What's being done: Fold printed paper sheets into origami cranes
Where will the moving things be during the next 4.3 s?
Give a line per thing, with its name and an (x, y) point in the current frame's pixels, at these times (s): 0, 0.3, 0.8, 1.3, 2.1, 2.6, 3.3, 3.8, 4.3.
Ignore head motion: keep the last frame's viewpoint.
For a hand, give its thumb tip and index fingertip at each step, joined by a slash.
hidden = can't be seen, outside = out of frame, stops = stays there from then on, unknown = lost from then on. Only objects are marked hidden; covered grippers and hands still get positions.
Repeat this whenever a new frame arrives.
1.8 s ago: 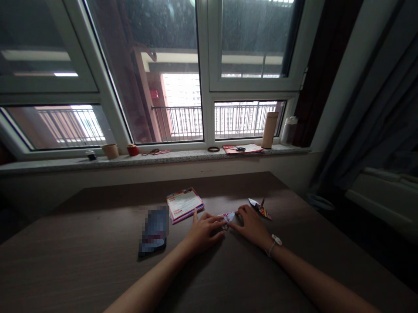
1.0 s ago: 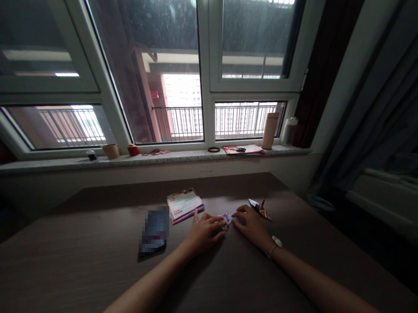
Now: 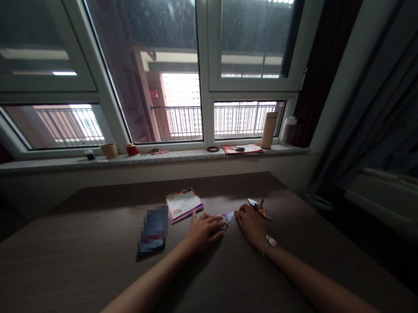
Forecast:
left hand: (223, 235)/(228, 224) (223, 235)/(228, 223) (220, 232)/(226, 226) (217, 229)/(216, 220) (216, 226)/(220, 213) (223, 228)/(224, 218) stops
right hand: (237, 213)/(235, 214) (237, 215)/(235, 212) (231, 222)/(226, 216) (231, 225)/(227, 219) (232, 219)/(236, 222) (230, 222)/(230, 224) (228, 221)/(227, 216) stops

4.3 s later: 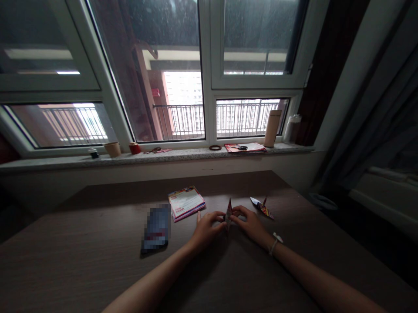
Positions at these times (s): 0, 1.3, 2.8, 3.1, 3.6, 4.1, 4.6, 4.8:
right hand: (231, 217)/(230, 213) (238, 220)/(229, 216) (236, 225)/(228, 220) (234, 225)/(228, 218) (234, 225)/(228, 220) (234, 225)/(230, 225) (231, 230)/(230, 225) (231, 229)/(230, 225)

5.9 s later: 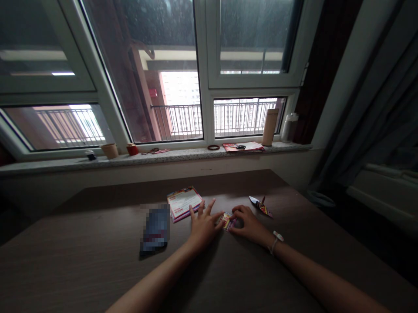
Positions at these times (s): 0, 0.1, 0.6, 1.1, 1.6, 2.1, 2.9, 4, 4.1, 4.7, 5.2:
right hand: (230, 230)/(231, 221) (230, 230)/(231, 221) (230, 230)/(226, 214) (230, 229)/(225, 212) (230, 230)/(227, 213) (231, 228)/(231, 216) (233, 224)/(228, 213) stops

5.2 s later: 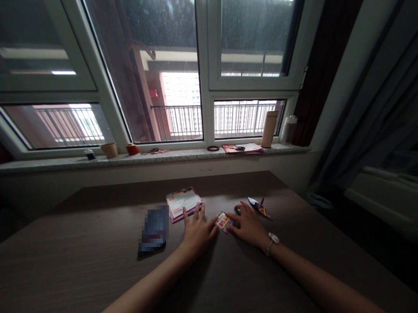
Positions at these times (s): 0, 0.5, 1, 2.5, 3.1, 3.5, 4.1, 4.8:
right hand: (228, 228)/(226, 214) (228, 228)/(226, 214) (229, 228)/(227, 215) (227, 229)/(223, 214) (227, 230)/(223, 215) (228, 229)/(230, 222) (232, 227)/(228, 215) (229, 232)/(228, 220)

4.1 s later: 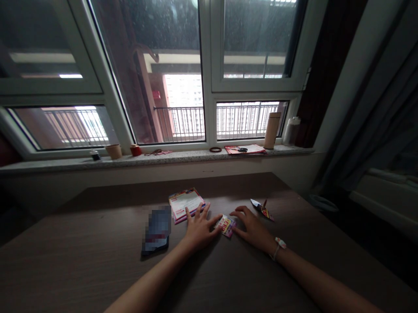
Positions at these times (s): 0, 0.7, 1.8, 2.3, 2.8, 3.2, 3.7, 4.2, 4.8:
left hand: (222, 227)/(222, 215) (223, 228)/(222, 215) (222, 228)/(222, 216) (222, 228)/(222, 217) (223, 230)/(223, 220) (226, 239)/(225, 223) (228, 242)/(226, 222) stops
right hand: (234, 228)/(231, 217) (231, 234)/(230, 222) (231, 229)/(240, 226) (233, 229)/(231, 221) (238, 222)/(230, 221) (234, 223)/(233, 223) (230, 222)/(231, 222) stops

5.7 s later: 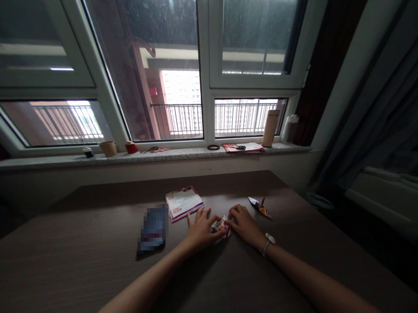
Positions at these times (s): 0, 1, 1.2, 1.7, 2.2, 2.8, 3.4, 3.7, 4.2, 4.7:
folded printed paper sheet: (221, 228) (221, 225) (220, 222) stops
left hand: (226, 232)/(221, 220) (224, 232)/(222, 217) (222, 226)/(219, 214) stops
right hand: (227, 220)/(229, 221) (225, 217)/(227, 217) (224, 214)/(225, 214) stops

